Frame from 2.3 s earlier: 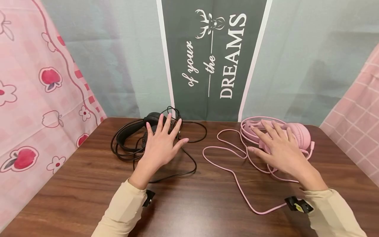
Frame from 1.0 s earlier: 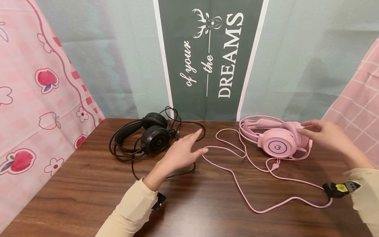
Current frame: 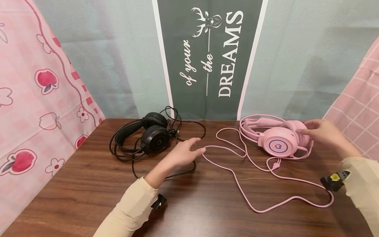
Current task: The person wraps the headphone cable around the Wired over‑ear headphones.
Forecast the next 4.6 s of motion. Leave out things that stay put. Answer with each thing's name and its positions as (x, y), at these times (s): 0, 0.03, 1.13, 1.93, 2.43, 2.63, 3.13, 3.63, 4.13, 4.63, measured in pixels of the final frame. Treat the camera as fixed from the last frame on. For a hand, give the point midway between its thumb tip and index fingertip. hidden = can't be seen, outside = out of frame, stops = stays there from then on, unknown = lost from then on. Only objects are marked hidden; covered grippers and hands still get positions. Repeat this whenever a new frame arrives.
pink wired over-ear headphones: (274, 136) (274, 135) (255, 136) (235, 131) (219, 134) (214, 136) (210, 139) (209, 140) (211, 141) (212, 138)
left hand: (206, 145) (206, 145) (196, 136) (192, 127) (189, 122) (187, 123) (184, 130) (180, 132) stops
right hand: (308, 128) (307, 128) (285, 130) (269, 121) (251, 123) (246, 125) (242, 128) (240, 129) (241, 129) (243, 127)

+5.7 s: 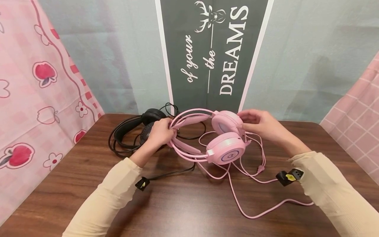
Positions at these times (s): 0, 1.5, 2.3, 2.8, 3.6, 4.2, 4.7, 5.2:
pink wired over-ear headphones: (211, 134) (177, 114) (177, 116) (177, 117) (176, 119) (176, 119) (179, 121) (185, 127)
left hand: (177, 128) (138, 110) (138, 113) (139, 113) (138, 115) (139, 115) (142, 115) (149, 118)
right hand: (243, 121) (269, 171) (279, 158) (250, 185) (254, 168) (296, 164) (280, 148) (260, 137)

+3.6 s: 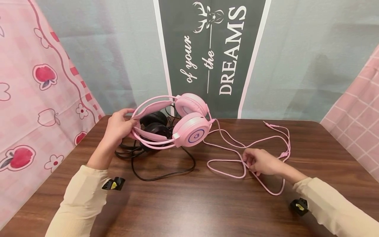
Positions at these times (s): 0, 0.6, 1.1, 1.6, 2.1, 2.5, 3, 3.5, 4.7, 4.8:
pink wired over-ear headphones: (175, 120) (175, 120) (179, 122) (185, 127) (183, 128) (175, 127) (169, 124) (167, 122) (186, 116) (188, 116)
left hand: (138, 116) (138, 116) (142, 115) (149, 119) (147, 120) (139, 121) (132, 121) (129, 121) (150, 118) (152, 117)
right hand: (254, 167) (297, 163) (280, 147) (260, 137) (269, 144) (281, 140) (293, 130) (297, 128) (250, 140) (247, 139)

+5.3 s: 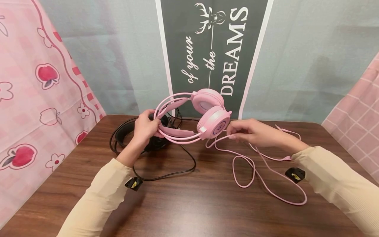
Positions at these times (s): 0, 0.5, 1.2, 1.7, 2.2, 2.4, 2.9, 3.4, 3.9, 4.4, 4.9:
pink wired over-ear headphones: (195, 117) (199, 119) (203, 123) (202, 124) (202, 125) (204, 127) (202, 127) (201, 128) (200, 131) (207, 139) (214, 145)
left hand: (161, 117) (167, 119) (173, 122) (173, 124) (173, 124) (173, 125) (169, 124) (169, 123) (166, 126) (172, 130) (179, 134)
right hand: (235, 138) (230, 137) (232, 128) (230, 129) (231, 129) (234, 128) (245, 126) (254, 119) (264, 118) (258, 111) (257, 109)

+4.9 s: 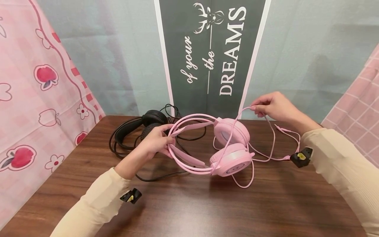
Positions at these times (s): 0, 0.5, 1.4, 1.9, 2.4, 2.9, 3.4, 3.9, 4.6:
pink wired over-ear headphones: (213, 145) (220, 148) (221, 147) (206, 137) (195, 128) (189, 120) (185, 116) (184, 114) (183, 113)
left hand: (178, 134) (184, 136) (183, 137) (169, 133) (159, 130) (152, 127) (148, 126) stops
right hand: (256, 108) (248, 104) (244, 117) (257, 123) (264, 120) (261, 131) (265, 130) (267, 123) (267, 131)

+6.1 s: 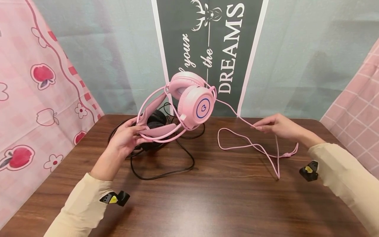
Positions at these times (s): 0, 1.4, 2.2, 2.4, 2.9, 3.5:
pink wired over-ear headphones: (179, 106) (191, 106) (192, 107) (194, 107) (196, 113) (204, 123)
left hand: (146, 122) (163, 122) (163, 121) (164, 119) (167, 121) (173, 123)
right hand: (261, 129) (238, 149) (234, 152) (233, 147) (230, 127) (235, 122)

